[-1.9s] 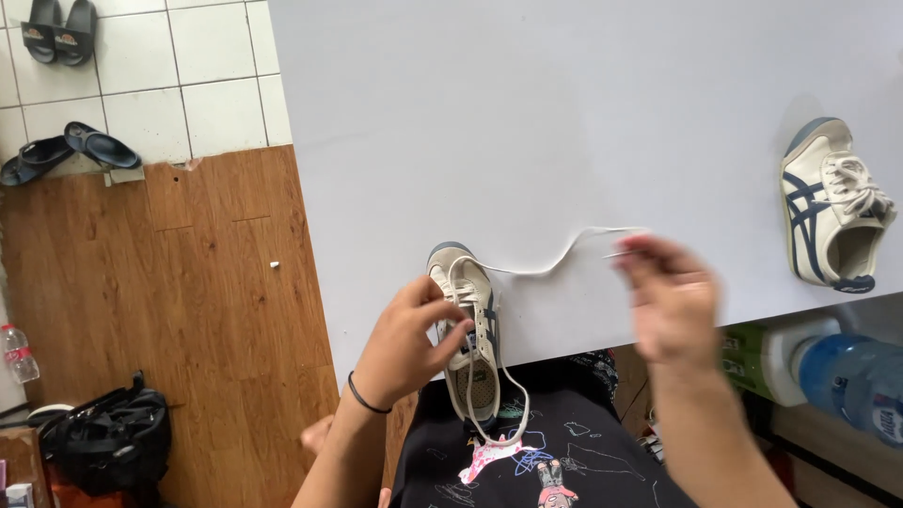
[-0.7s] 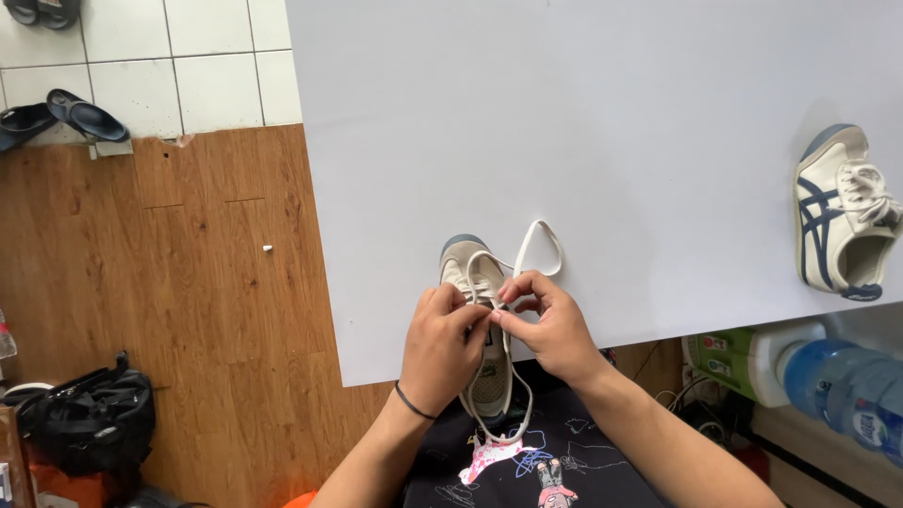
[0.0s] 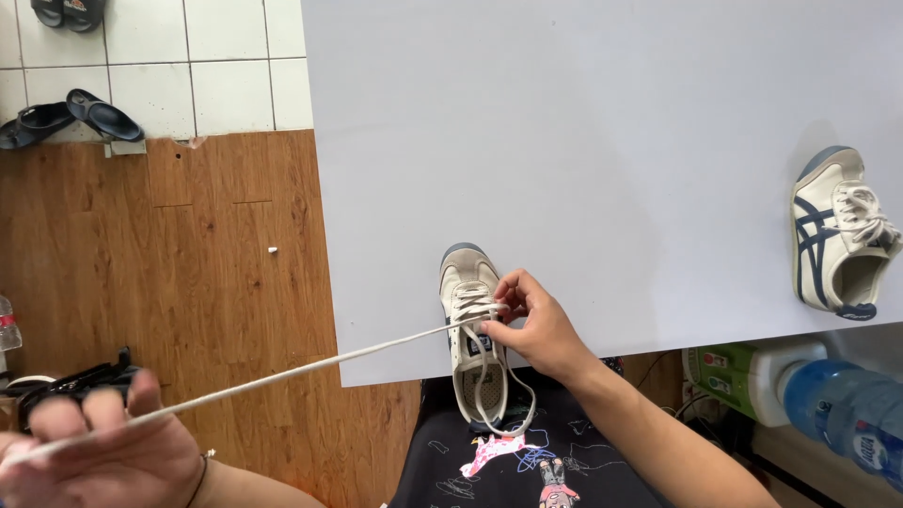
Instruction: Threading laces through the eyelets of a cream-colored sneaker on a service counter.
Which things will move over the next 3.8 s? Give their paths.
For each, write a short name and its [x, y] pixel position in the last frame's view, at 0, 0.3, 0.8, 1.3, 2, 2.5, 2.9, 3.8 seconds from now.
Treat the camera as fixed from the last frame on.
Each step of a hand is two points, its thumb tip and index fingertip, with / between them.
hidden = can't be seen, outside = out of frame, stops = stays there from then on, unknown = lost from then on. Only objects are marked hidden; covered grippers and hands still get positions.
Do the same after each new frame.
cream sneaker with navy stripes: [476, 333] [468, 333] [462, 353] [463, 330] [460, 330] [461, 330] [463, 327] [459, 340]
white shoelace: [430, 332] [427, 338] [447, 335] [525, 315] [482, 317] [482, 319] [476, 315] [459, 315]
right hand: [481, 325]/[499, 305] [492, 326]/[493, 320] [475, 363]/[442, 315] outside [488, 326]/[486, 328] [489, 327]/[487, 329] [475, 323]/[468, 321] [463, 322]/[449, 296]

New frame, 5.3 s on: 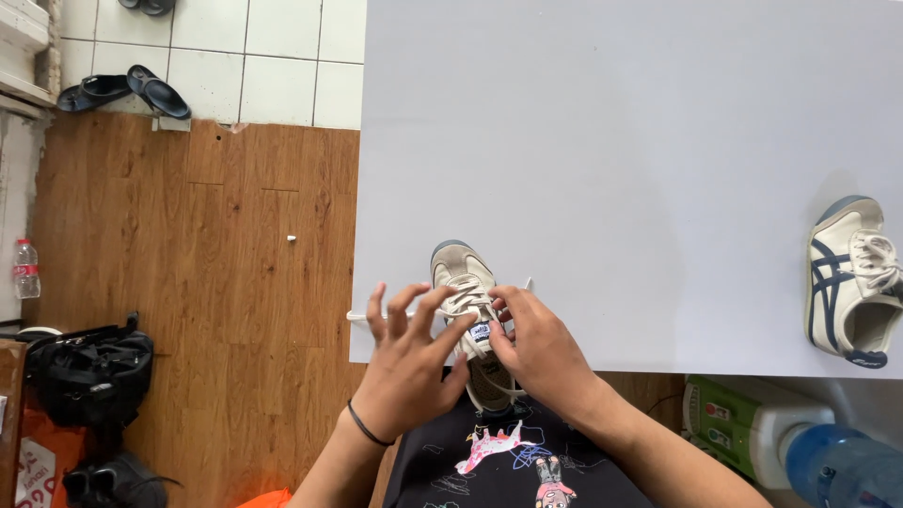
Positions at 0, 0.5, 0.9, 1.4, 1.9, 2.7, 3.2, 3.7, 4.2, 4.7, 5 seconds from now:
white shoelace: [467, 303] [475, 303] [473, 303] [459, 335] [445, 323] [451, 304] [460, 309] [461, 304] [450, 305] [457, 310] [460, 313]
left hand: [461, 355]/[471, 319] [461, 361]/[483, 354] [474, 384]/[460, 392] outside [24, 444]/[33, 461] [466, 319]/[467, 315] [460, 325]/[457, 326] [470, 317]/[472, 318] [469, 355]/[476, 328] [469, 343]/[472, 342] [485, 341]/[467, 344]
right hand: [494, 324]/[488, 296] [498, 328]/[489, 302] [493, 329]/[485, 302] [497, 330]/[484, 316] [506, 327]/[498, 311] [491, 330]/[487, 335] [486, 341]/[480, 341] [483, 339]/[478, 341] [490, 349]/[484, 344] [484, 321]/[480, 317] [508, 293]/[503, 300]

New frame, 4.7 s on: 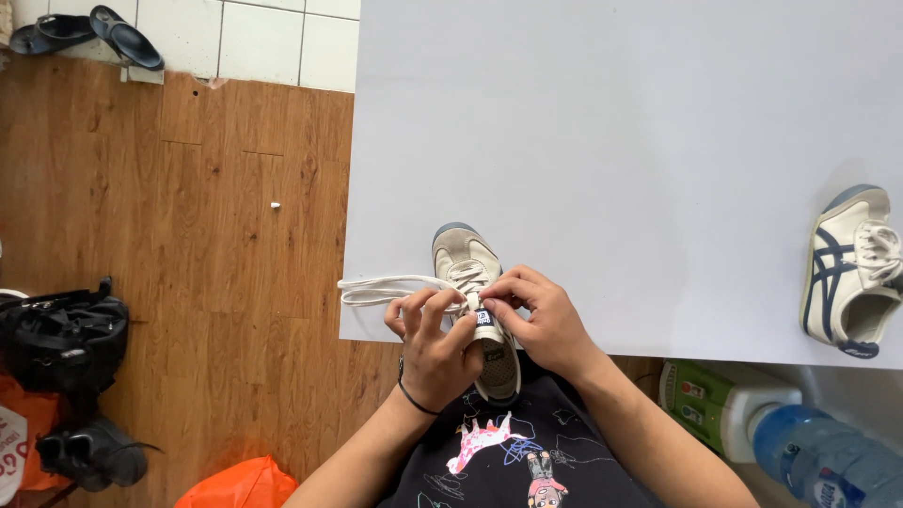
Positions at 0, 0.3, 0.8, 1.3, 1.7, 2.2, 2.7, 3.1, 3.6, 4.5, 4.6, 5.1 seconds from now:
white shoelace: [459, 289] [461, 293] [499, 295] [486, 294] [476, 298] [480, 306] [479, 308] [489, 282] [498, 271] [497, 273] [495, 274] [482, 290]
left hand: [469, 325]/[473, 324] [485, 322]/[467, 325] [456, 343]/[452, 301] [489, 341]/[456, 293] [456, 325]/[442, 335] [269, 375]/[244, 411] [169, 345]/[192, 318] [476, 326]/[471, 317] [487, 315]/[483, 310] [494, 312]/[488, 302] [496, 311]/[490, 303] [466, 379]/[460, 389]
right hand: [487, 302]/[482, 297] [513, 274]/[507, 281] [873, 222]/[865, 225] [489, 308]/[498, 288] [493, 305]/[507, 309] [635, 315]/[640, 341] [784, 313]/[759, 333] [616, 231]/[616, 222] [507, 295]/[512, 271] [501, 292]/[518, 289] [496, 297]/[513, 296] [498, 307]/[528, 276]

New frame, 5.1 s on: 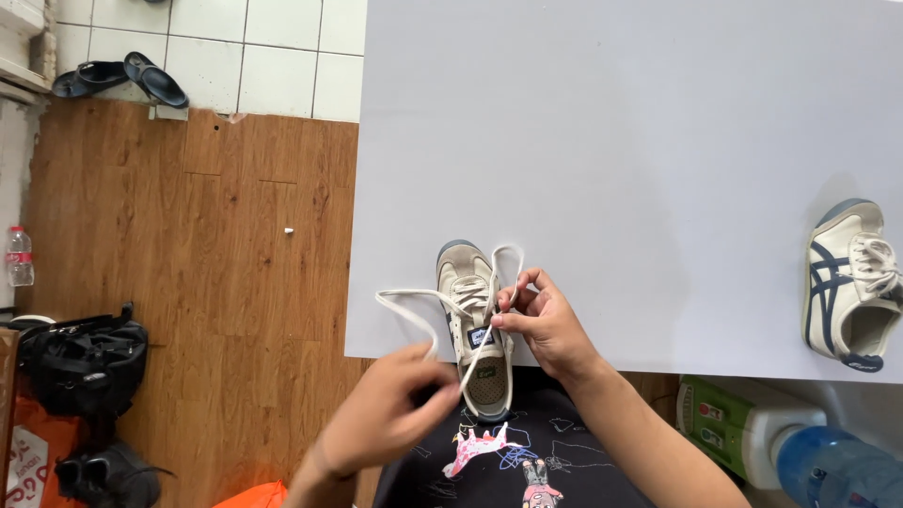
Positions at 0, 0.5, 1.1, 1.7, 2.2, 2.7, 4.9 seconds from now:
cream sneaker with navy stripes: [476, 330] [470, 327] [478, 323] [474, 323] [474, 323] [473, 322] [493, 317]
white shoelace: [477, 305] [470, 312] [470, 319] [459, 312] [459, 309] [457, 310] [506, 336]
left hand: [459, 390]/[454, 400] [464, 386]/[442, 356] [431, 435]/[401, 443] [427, 317]/[431, 269] [438, 312]/[439, 268] [468, 326]/[449, 292] [482, 343]/[483, 330]
right hand: [494, 323]/[522, 292] [497, 332]/[506, 308] [504, 332]/[496, 318] [481, 334]/[473, 343] [463, 323]/[465, 322] [460, 321]/[465, 321] outside/[577, 506]

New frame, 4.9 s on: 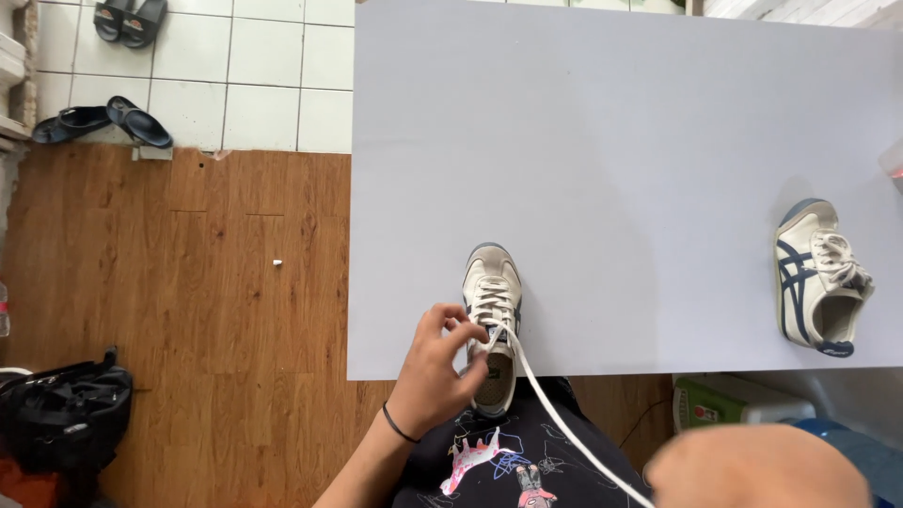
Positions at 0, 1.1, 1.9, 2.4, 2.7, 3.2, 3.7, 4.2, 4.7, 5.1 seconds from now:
cream sneaker with navy stripes: [492, 327] [491, 328] [489, 329] [492, 328] [489, 325] [508, 334] stops
white shoelace: [511, 339] [496, 319] [498, 307] [494, 304] [495, 304] [527, 322] [515, 305] [506, 311] [488, 305] [489, 305]
left hand: [484, 353]/[484, 340] [488, 333]/[492, 339] [490, 328]/[487, 332] [478, 327]/[480, 329] [480, 336]/[484, 338] [538, 366]/[527, 349] [340, 349]/[362, 379] [461, 328]/[458, 322] [488, 325]/[481, 320] [488, 325]/[479, 322]
right hand: outside/[591, 493] [512, 339]/[524, 351] [513, 318]/[506, 321] [494, 329]/[500, 328] [510, 322]/[504, 319] [557, 340]/[545, 332] [559, 296]/[559, 290] [564, 326]/[569, 320] [506, 341]/[507, 339] [497, 337]/[502, 334]

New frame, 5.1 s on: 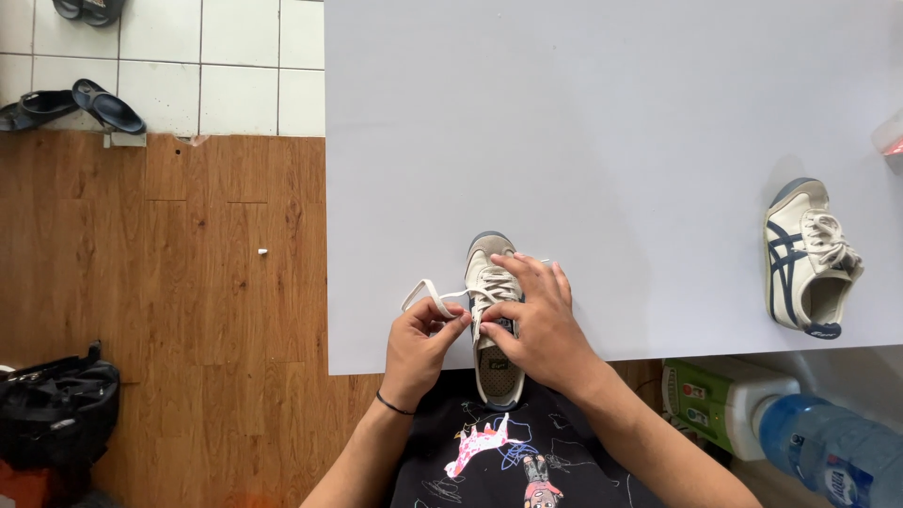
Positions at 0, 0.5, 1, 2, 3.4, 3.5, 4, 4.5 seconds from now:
cream sneaker with navy stripes: [495, 319] [495, 319] [496, 319] [499, 321] [546, 304] [552, 298] [572, 307] [566, 303]
white shoelace: [473, 295] [473, 297] [504, 325] [522, 338] [553, 306] [550, 304] [599, 309] [563, 271]
left hand: [471, 316]/[463, 312] [481, 328]/[471, 320] [479, 321]/[467, 322] [477, 339]/[477, 333] [539, 329]/[533, 318] [541, 324]/[536, 312] [561, 332]/[553, 311] [578, 303]/[571, 310]
right hand: [482, 328]/[486, 325] [482, 327]/[489, 327] outside outside/[659, 502] [788, 304]/[777, 315] [811, 306]/[796, 310] [760, 320]/[744, 327] [576, 295]/[576, 286]

